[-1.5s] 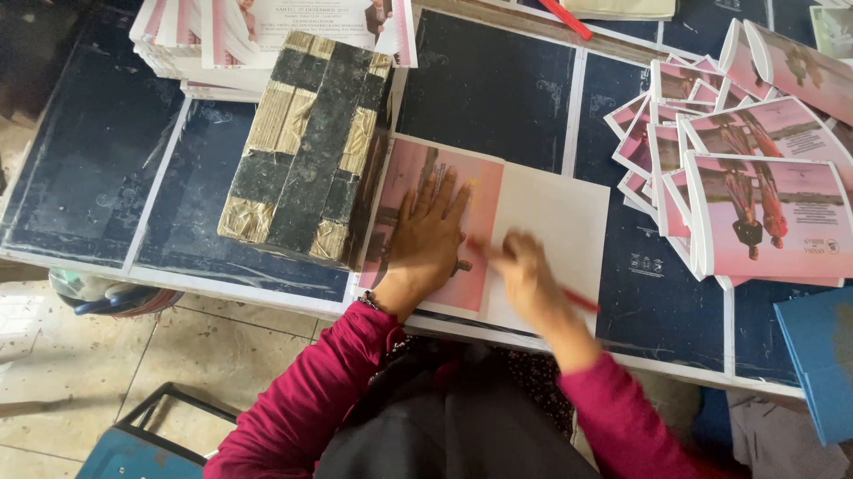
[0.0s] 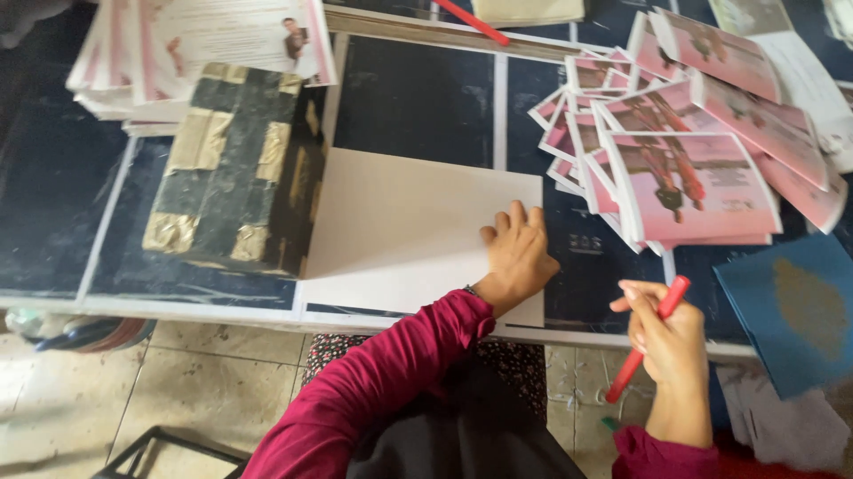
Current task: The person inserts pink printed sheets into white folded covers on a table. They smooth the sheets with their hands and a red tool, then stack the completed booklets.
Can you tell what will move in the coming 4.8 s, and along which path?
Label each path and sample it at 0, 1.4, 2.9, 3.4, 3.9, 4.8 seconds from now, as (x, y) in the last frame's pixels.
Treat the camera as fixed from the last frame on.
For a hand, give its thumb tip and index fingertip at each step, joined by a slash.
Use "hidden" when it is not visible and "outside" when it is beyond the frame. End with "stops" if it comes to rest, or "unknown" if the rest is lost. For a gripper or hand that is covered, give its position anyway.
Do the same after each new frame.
red folding stick: (648, 339) (466, 272) (466, 244) (453, 306) (661, 290) (482, 308)
pink printed invitation card: (424, 237) (382, 229) (388, 233) (377, 231) (652, 144) (742, 156)
pink printed invitation card: hidden (449, 227) (449, 227) (449, 227) (449, 227) (413, 214)
left hand: (545, 260)/(537, 225) (412, 225)/(395, 189) (394, 227)/(397, 191) (391, 224)/(387, 196) (488, 249)/(487, 223) (422, 234)/(406, 200)
right hand: (629, 290)/(622, 286) (409, 251)/(409, 217) (421, 231)/(419, 229) (424, 269)/(432, 260) (657, 230)/(646, 238) (436, 282)/(439, 244)

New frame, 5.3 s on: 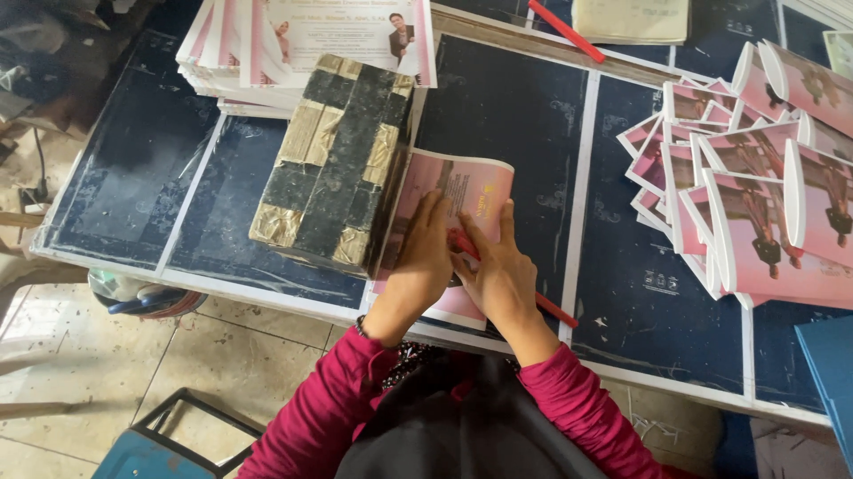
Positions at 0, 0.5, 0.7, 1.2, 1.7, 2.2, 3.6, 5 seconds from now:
red folding stick: (514, 282) (543, 283) (554, 317) (563, 211) (547, 354) (706, 365) stops
pink printed invitation card: (446, 233) (447, 233) (447, 231) (450, 235) (466, 245) (470, 243) (589, 255) (603, 208)
left hand: (440, 242)/(447, 203) (496, 242)/(480, 198) (491, 242)/(491, 199) (478, 237)/(484, 198) (494, 252)/(478, 205) (492, 260)/(488, 222) (519, 320)/(518, 261) (516, 269)/(516, 232)
right hand: (450, 257)/(465, 218) (502, 256)/(496, 226) (512, 294)/(494, 272) (526, 186)/(511, 175) (514, 344)/(488, 332) (759, 325)/(753, 313) (839, 295)/(849, 284) (843, 273)/outside

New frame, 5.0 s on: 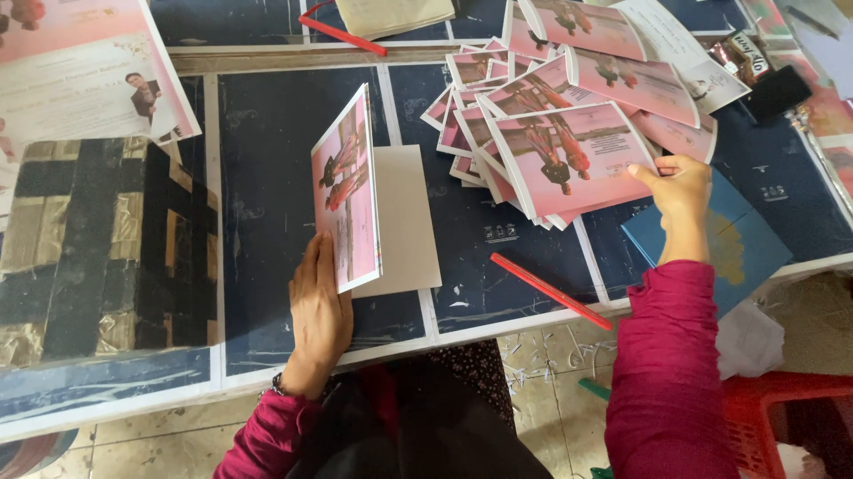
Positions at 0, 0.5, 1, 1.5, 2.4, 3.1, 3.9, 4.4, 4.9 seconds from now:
pink printed invitation card: (634, 84) (634, 84) (634, 84) (634, 84) (615, 80) (334, 192) hidden hidden hidden
pink printed invitation card: (349, 193) (342, 191) (339, 191) (369, 208) (330, 188) (322, 186) (324, 181) (322, 186) (329, 188)
pink printed invitation card: (573, 157) (519, 145) (476, 146) (406, 205) hidden hidden hidden hidden hidden
pink printed invitation card: (536, 90) (536, 90) (536, 90) (536, 90) (536, 90) (536, 90) (540, 101) (519, 94) (415, 152)
left hand: (340, 272)/(326, 237) (345, 273)/(330, 234) (349, 272)/(331, 233) (393, 303)/(337, 232) (346, 272)/(318, 229) (371, 280)/(317, 222) (345, 264)/(320, 224) (350, 268)/(319, 230) (368, 279)/(324, 226)
right hand: (628, 165)/(652, 161) (596, 174)/(614, 169) (475, 204)/(482, 190) (392, 321)/(373, 295) (670, 102)/(680, 97) (397, 293)/(366, 292) (599, 97)/(616, 86) (579, 101)/(595, 97) (430, 232)/(423, 220)

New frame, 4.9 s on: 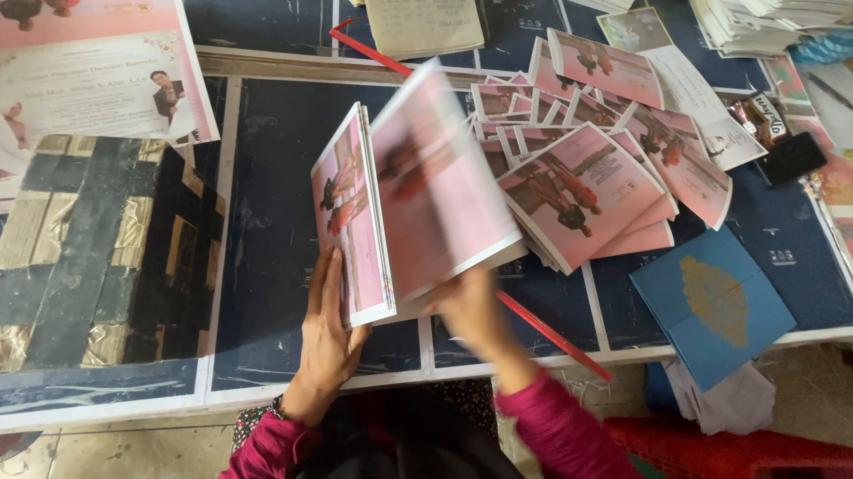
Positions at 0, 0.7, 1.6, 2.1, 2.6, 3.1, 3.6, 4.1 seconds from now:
pink printed invitation card: (348, 216) (354, 216) (363, 218) (331, 201) (330, 198) (353, 208) (331, 198) (333, 195)
pink printed invitation card: (580, 194) (573, 195) (407, 210) hidden hidden hidden hidden hidden
pink printed invitation card: (642, 193) (642, 193) (642, 193) (592, 188) (541, 195) (418, 222) hidden hidden
pink printed invitation card: hidden hidden (566, 135) (566, 135) (566, 135) (566, 135) (586, 170) (554, 139)
left hand: (376, 312)/(337, 252) (354, 298)/(336, 255) (389, 314)/(332, 247) (338, 293)/(327, 249) (346, 302)/(326, 252) (394, 314)/(336, 242) (350, 304)/(322, 240) (347, 298)/(320, 246)
right hand: (443, 268)/(436, 256) (614, 191)/(642, 160) (368, 349)/(365, 353) (636, 189)/(668, 173) (598, 208)/(610, 202) (370, 346)/(360, 336) (635, 183)/(664, 188) (600, 176)/(620, 180)

